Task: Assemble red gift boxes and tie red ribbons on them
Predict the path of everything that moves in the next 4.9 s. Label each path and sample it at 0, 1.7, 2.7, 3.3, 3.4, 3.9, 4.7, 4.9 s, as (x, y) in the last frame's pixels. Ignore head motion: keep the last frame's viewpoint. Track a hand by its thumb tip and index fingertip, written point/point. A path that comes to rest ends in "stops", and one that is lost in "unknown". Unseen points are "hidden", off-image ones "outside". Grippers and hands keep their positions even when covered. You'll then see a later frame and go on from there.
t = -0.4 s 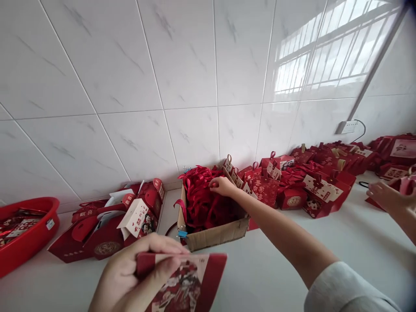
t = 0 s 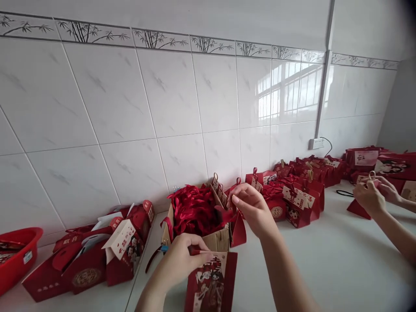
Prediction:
red gift box with traditional couple print: (211, 282) (224, 298) (211, 299) (213, 303) (213, 301) (209, 290) (205, 276) (208, 272)
dark red handle strap: (228, 211) (222, 305) (240, 293) (237, 290) (236, 287) (228, 265) (218, 253) (222, 253)
left hand: (215, 252)/(208, 260) (196, 265)/(197, 268) (209, 280)/(206, 262) (207, 284)/(207, 281) (205, 285)/(206, 284) (205, 256)/(205, 263) (200, 238)/(203, 252) (208, 242)/(204, 247)
right hand: (234, 198)/(235, 197) (211, 279)/(205, 265) (234, 289)/(233, 306) (228, 283)/(228, 290) (228, 283)/(226, 289) (220, 257)/(217, 259) (213, 239)/(218, 215) (212, 237)/(219, 224)

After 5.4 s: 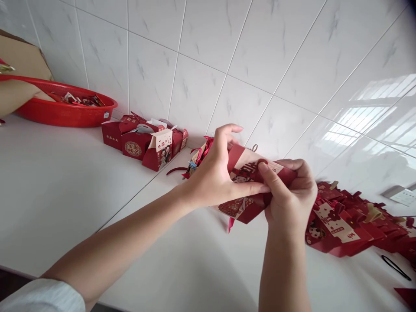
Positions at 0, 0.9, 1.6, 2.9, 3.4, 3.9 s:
red gift box with traditional couple print: (252, 184) (255, 178) (241, 190) (248, 191) (251, 192) (273, 188)
dark red handle strap: (261, 178) (250, 159) (235, 171) (244, 172) (247, 174) (252, 183)
left hand: (267, 189)/(246, 136) (237, 163)/(236, 165) (244, 154)/(250, 128) (246, 175)/(255, 182) (253, 175)/(266, 180) (252, 181)/(265, 186)
right hand: (263, 164)/(278, 171) (279, 159)/(291, 170) (240, 192)/(253, 194) (255, 189)/(272, 192) (259, 191)/(276, 195) (263, 189)/(288, 187)

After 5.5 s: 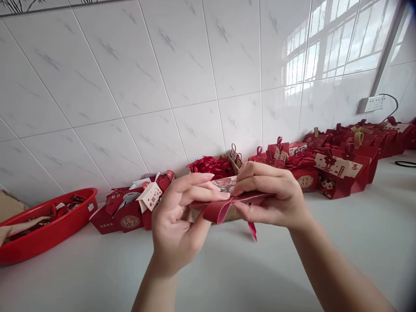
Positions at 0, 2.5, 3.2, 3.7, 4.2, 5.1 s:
red gift box with traditional couple print: (229, 192) (277, 199) stops
red gift box with cream top and cartoon bride and groom: (150, 204) (153, 209) (223, 201) (229, 196) (232, 196) (199, 254)
left hand: (219, 203)/(213, 180) (134, 182)/(113, 171) (192, 173)/(182, 168) (205, 174)/(196, 167) (206, 173)/(206, 174) (211, 216)/(208, 221)
right hand: (230, 206)/(231, 202) (252, 158)/(253, 151) (228, 170)/(231, 166) (229, 172)/(231, 153) (234, 166)/(239, 150) (241, 197)/(238, 201)

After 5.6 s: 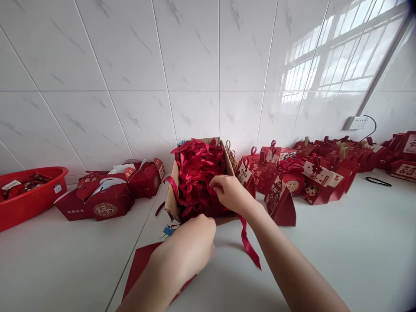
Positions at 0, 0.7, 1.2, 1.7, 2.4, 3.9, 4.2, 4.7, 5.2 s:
red gift box with cream top and cartoon bride and groom: (148, 269) (161, 279) (161, 277) (157, 267) (227, 271) (226, 252) (242, 249) (215, 256) (222, 218)
dark red handle strap: hidden hidden (220, 183) (226, 169) (234, 173) (241, 163) (277, 187) (326, 229) (283, 195)
left hand: (195, 244)/(205, 251) (238, 252)/(236, 243) (237, 246)/(235, 237) (214, 255)/(222, 252) (217, 221)/(210, 234) (213, 212)/(216, 225) (219, 221)/(226, 234) (199, 208)/(206, 215) (200, 177)/(199, 187)
right hand: (218, 188)/(210, 190) (221, 205)/(212, 197) (224, 180)/(218, 181) (237, 166)/(227, 164) (245, 164)/(231, 163) (226, 206)/(224, 198) (233, 211)/(235, 212) (251, 197)/(251, 201) (229, 193)/(234, 197)

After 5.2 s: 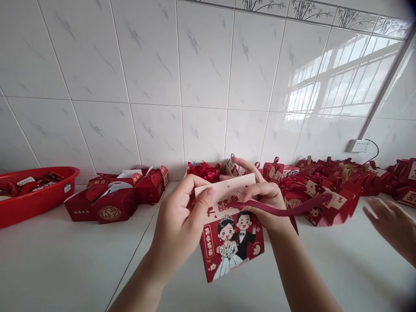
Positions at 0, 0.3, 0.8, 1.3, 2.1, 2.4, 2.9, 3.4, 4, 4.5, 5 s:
red gift box with cream top and cartoon bride and groom: (231, 227) (232, 228) (231, 238) (231, 249) (233, 222) (228, 218) (219, 206) (225, 205) (235, 242) (235, 246) (230, 230)
dark red handle strap: (286, 211) (279, 222) (275, 246) (267, 275) (281, 236) (277, 235) (277, 226) (299, 207) (216, 192) (221, 195) (237, 196)
left hand: (212, 188)/(210, 197) (213, 196)/(224, 192) (212, 210)/(224, 215) (216, 217)/(217, 235) (221, 194)/(220, 184) (220, 184)/(219, 185) (209, 186)/(212, 186) (218, 200)/(224, 199) (200, 187)/(206, 171) (212, 191)/(215, 189) (223, 203)/(224, 199)
right hand: (237, 205)/(242, 208) (233, 201)/(232, 206) (232, 214)/(225, 221) (230, 227)/(215, 240) (240, 193)/(234, 197) (242, 189)/(237, 191) (227, 197)/(228, 197) (231, 196)/(244, 179) (218, 222)/(228, 211) (224, 225)/(228, 209) (237, 227)/(248, 214)

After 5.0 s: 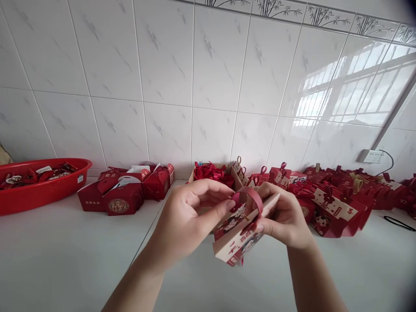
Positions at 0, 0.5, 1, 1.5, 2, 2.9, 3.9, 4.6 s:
red gift box with cream top and cartoon bride and groom: (242, 230) (250, 232) (263, 216) (269, 214) (263, 211) (261, 211) (256, 210) (236, 231)
dark red handle strap: (250, 197) (264, 219) (290, 254) (277, 274) (270, 258) (261, 264) (265, 272) (234, 193)
left hand: (237, 202)/(238, 198) (244, 226)/(246, 220) (248, 246)/(264, 244) (249, 237)/(267, 249) (242, 231)/(262, 216) (240, 226)/(253, 240) (236, 230)/(249, 241) (232, 206)/(237, 185)
right hand: (250, 227)/(260, 216) (251, 243)/(261, 225) (271, 234)/(273, 228) (277, 233)/(275, 239) (273, 227)/(273, 237) (269, 223)/(277, 248) (270, 236)/(255, 237) (227, 212)/(232, 208)

